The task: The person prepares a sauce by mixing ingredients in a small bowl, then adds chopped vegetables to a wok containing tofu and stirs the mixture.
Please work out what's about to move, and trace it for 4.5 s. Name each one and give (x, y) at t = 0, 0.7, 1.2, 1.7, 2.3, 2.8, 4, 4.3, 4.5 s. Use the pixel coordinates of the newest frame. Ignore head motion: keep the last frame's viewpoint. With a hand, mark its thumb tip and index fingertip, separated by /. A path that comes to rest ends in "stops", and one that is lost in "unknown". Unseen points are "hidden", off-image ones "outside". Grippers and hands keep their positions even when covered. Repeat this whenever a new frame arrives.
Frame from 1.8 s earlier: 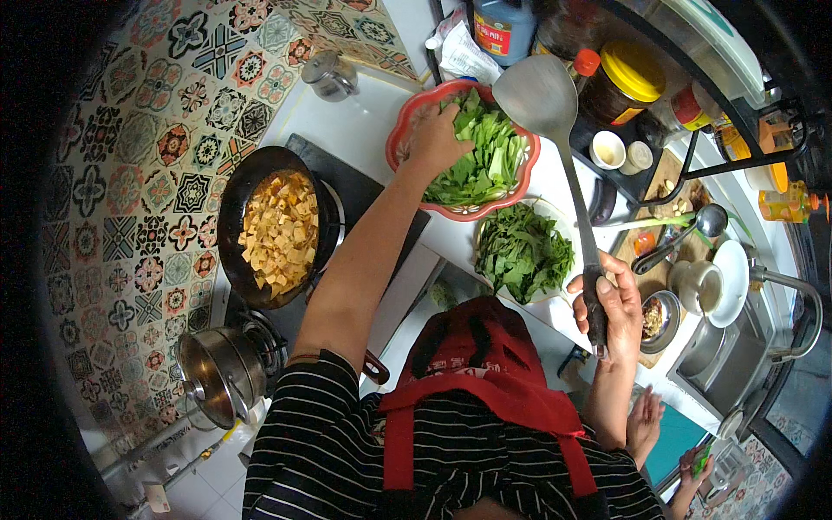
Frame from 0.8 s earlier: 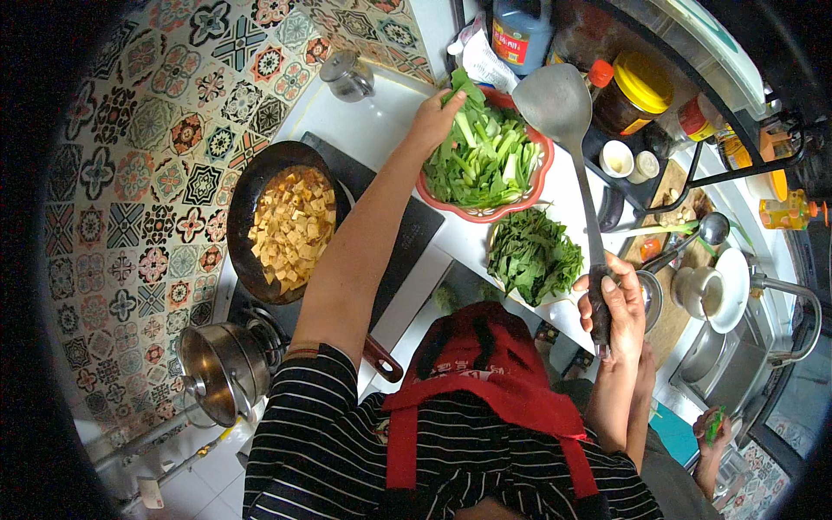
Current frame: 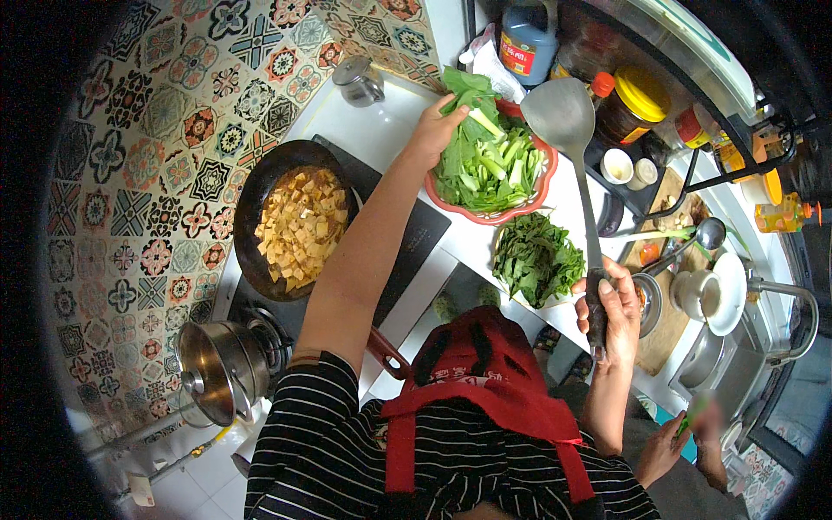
metal spatula with dark handle: (588, 211) (590, 210) (551, 188) (332, 183) (330, 234) (338, 203) (340, 214) (345, 223) (343, 246)
large handful of leafy greens: (468, 107) (472, 112) (245, 173) (225, 212) (282, 182) (299, 192) stops
left hand: (466, 107)/(463, 98) (466, 104)/(468, 97) (244, 140)/(249, 136) (220, 191)/(222, 192) (292, 175)/(303, 148) (270, 153)/(272, 137) (239, 288)/(242, 281) (299, 188)/(300, 172) (430, 187)/(429, 162)
right hand: (606, 280)/(601, 258) (608, 275)/(603, 254) (591, 273)/(587, 246) (368, 199)/(363, 184) (377, 259)/(367, 244) (382, 234)/(368, 215) (380, 244)/(362, 219) (380, 262)/(369, 237) (366, 280)/(359, 256)

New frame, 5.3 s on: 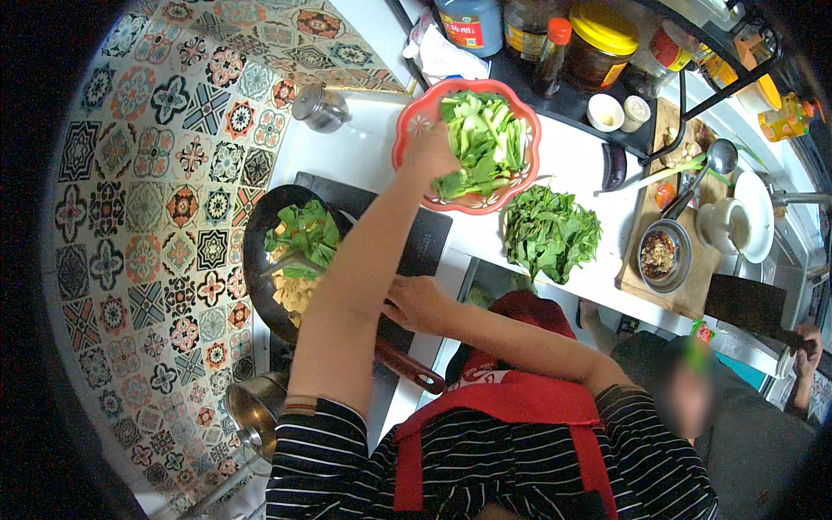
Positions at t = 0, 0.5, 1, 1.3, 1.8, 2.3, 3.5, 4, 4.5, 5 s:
metal spatula with dark handle: (312, 266) (359, 283) (361, 281) (356, 250) (341, 215) (334, 243) (342, 239) (352, 277) (318, 289) (361, 304)
handful of leafy greens: (463, 169) (435, 145) (412, 126) (228, 186) (292, 232) (276, 278) hidden hidden hidden hidden
small handful of leafy greens: hidden hidden hidden hidden hidden hidden hidden hidden (450, 151) (425, 152)
left hand: (450, 162)/(441, 130) (433, 131)/(436, 110) (411, 105)/(414, 93) (227, 160)/(233, 136) (262, 206)/(269, 205) (238, 349)/(235, 340) (270, 361)/(269, 353) (322, 240)/(321, 219) (455, 174)/(443, 154) (416, 150)/(418, 140)
right hand: (384, 305)/(374, 290) (381, 304)/(369, 286) (384, 303)/(371, 283) (403, 281)/(392, 262) (409, 249)/(401, 228) (370, 240)/(369, 233) (378, 243)/(376, 233) (392, 303)/(373, 285) (391, 320)/(379, 310) (386, 324)/(366, 305)

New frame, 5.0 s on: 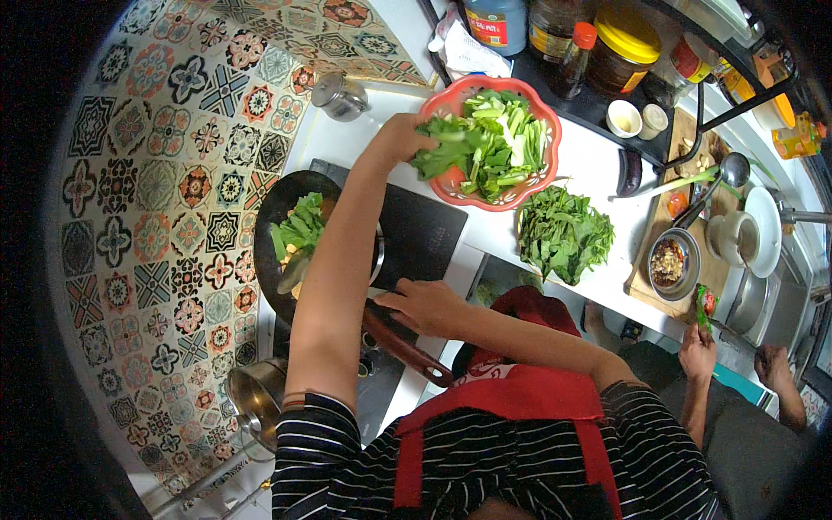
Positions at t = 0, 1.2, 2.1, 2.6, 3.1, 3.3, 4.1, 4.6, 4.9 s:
metal spatula with dark handle: (372, 294) (379, 205) (356, 209) (351, 233) (349, 212) (328, 246) (333, 249) (345, 231) (341, 243)
small handful of leafy greens: (445, 146) (290, 226) (303, 221) (296, 246) hidden hidden hidden hidden hidden
pale green stalk piece: hidden hidden (289, 198) (229, 282) (252, 336) (260, 343) (275, 336) (278, 348) (281, 341)
left hand: (435, 144)/(437, 134) (285, 226)/(286, 207) (294, 206)/(289, 203) (233, 284)/(233, 277) (254, 339)/(253, 336) (262, 344)/(262, 343) (277, 340)/(277, 336) (279, 351)/(277, 346) (282, 343)/(282, 342)
right hand: (397, 316)/(378, 296) (439, 254)/(432, 229) (399, 241)/(392, 219) (410, 255)/(389, 237) (398, 238)/(389, 217) (388, 273)/(367, 251) (384, 274)/(365, 253) (389, 252)/(377, 234) (384, 261)/(373, 243)

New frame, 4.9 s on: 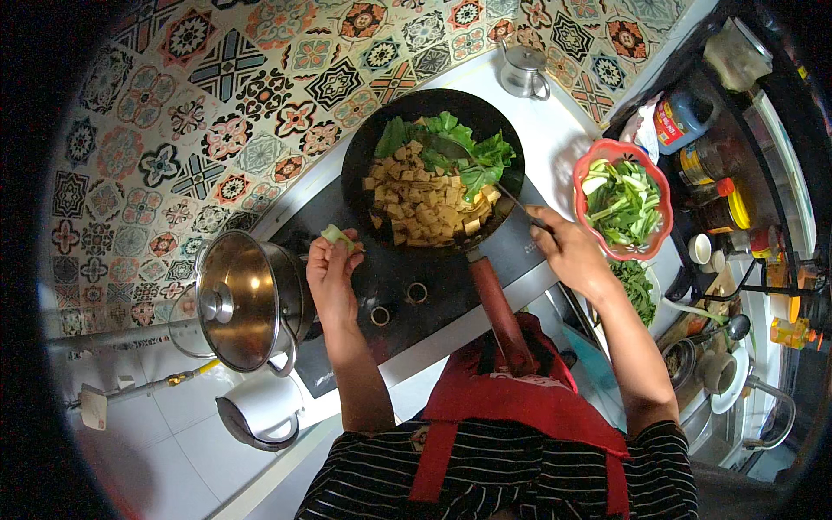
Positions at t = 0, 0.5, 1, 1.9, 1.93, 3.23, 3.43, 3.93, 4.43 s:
metal spatula with dark handle: (504, 191) (510, 192) (477, 165) (533, 176) (533, 173) (514, 213) (517, 218) (502, 193) (506, 237)
pale green stalk piece: (338, 238) (345, 228) (336, 243) (350, 238) (349, 235) (408, 157) (612, 185) hidden hidden
left hand: (338, 240)/(337, 240) (346, 233)/(345, 228) (338, 247)/(337, 249) (353, 241)/(353, 240) (352, 242)/(352, 241) (419, 170)/(403, 139) (597, 190)/(604, 166) (606, 227)/(614, 212) (611, 183)/(614, 175)
right hand: (540, 235)/(535, 214) (549, 236)/(541, 213) (526, 218)/(507, 185) (596, 224)/(570, 194) (592, 220)/(566, 190) (521, 251)/(519, 227) (526, 247)/(512, 231) (520, 253)/(502, 248) (523, 261)/(503, 244)

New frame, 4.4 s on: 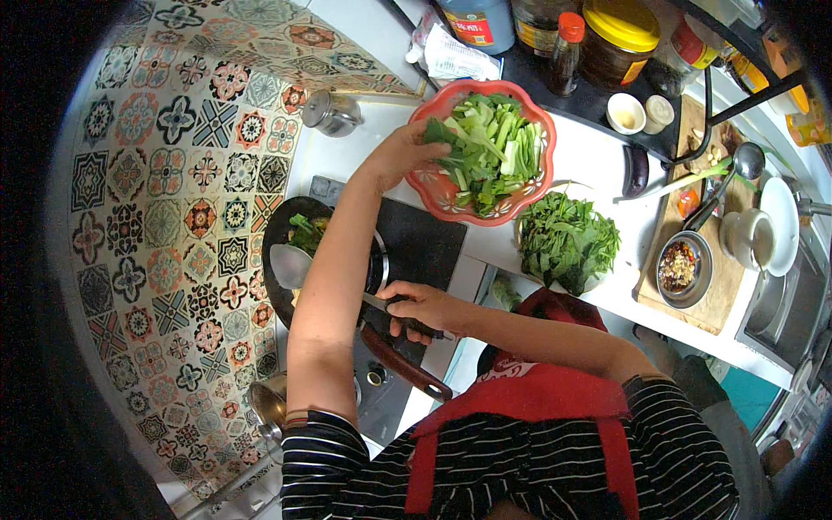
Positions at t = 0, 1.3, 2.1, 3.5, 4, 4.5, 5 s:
metal spatula with dark handle: (369, 299) (343, 262) (347, 271) (329, 273) (376, 287) (370, 287) (367, 224)
broad green leaf: hidden hidden hidden hidden (464, 177) (434, 174) (279, 248)
left hand: (446, 152)/(451, 135) (265, 313)/(257, 307) (295, 342)/(287, 334) (476, 183)/(483, 170) (450, 172)/(454, 165) (433, 160)/(439, 147) (278, 244)/(273, 238)
right hand: (392, 310)/(379, 299) (389, 280)/(372, 262) (384, 289)/(368, 269) (397, 317)/(385, 293) (393, 313)/(382, 290) (393, 309)/(380, 284) (413, 262)/(403, 239)

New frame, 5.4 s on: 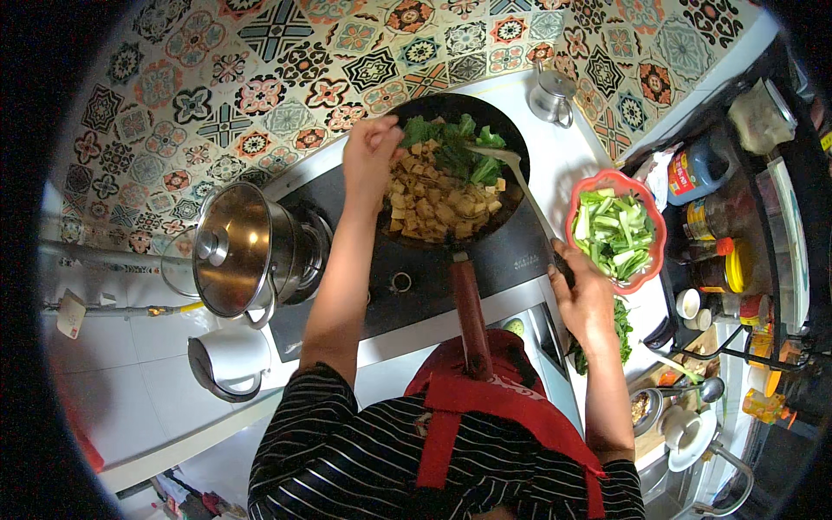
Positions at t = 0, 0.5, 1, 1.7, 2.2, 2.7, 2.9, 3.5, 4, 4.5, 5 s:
metal spatula with dark handle: (537, 214) (511, 188) (504, 182) (461, 154) (528, 182) (528, 184) (509, 192) (513, 193) (506, 198) (470, 171) (487, 151)
left hand: (396, 129)/(393, 122) (343, 232)/(341, 228) (350, 200)/(349, 195) (361, 235)/(357, 224) (369, 248)/(365, 237) (367, 248)/(366, 237) (367, 247)/(366, 236) (366, 241)/(365, 229) (377, 232)/(377, 222) (623, 227)/(636, 215) (585, 254)/(606, 244)
right hand: (558, 272)/(561, 244) (542, 234)/(539, 216) (530, 229)/(530, 213) (522, 192)/(495, 167) (571, 234)/(563, 210) (545, 229)/(545, 208) (542, 239)/(540, 216) (540, 236)/(539, 217) (519, 247)/(520, 225) (476, 249)/(477, 234) (469, 265)/(472, 229)

